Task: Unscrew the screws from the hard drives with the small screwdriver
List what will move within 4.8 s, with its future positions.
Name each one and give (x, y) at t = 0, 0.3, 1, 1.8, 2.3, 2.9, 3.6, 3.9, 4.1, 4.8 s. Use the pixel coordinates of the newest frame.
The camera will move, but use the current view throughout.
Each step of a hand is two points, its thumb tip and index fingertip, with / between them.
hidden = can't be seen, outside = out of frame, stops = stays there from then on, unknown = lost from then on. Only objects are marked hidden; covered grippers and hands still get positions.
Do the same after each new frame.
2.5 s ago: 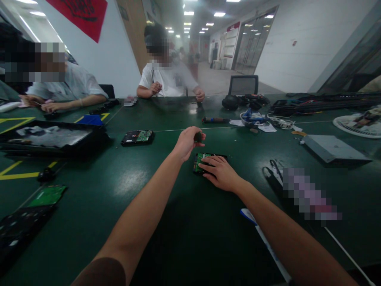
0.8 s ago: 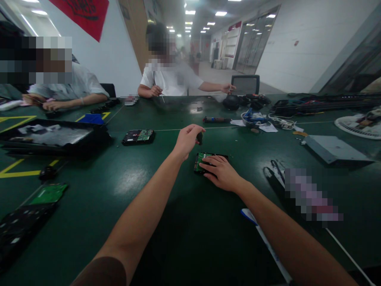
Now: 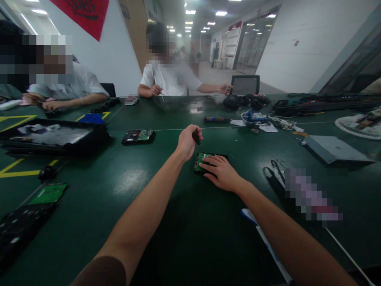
left hand: (197, 125)/(199, 130) (203, 125)/(201, 130) (209, 127)/(209, 134) (204, 122)/(204, 136) (207, 125)/(206, 134) (204, 128)/(207, 133) (205, 129)/(208, 132) (203, 128)/(205, 128) (202, 128)/(202, 130) (203, 129)/(205, 131)

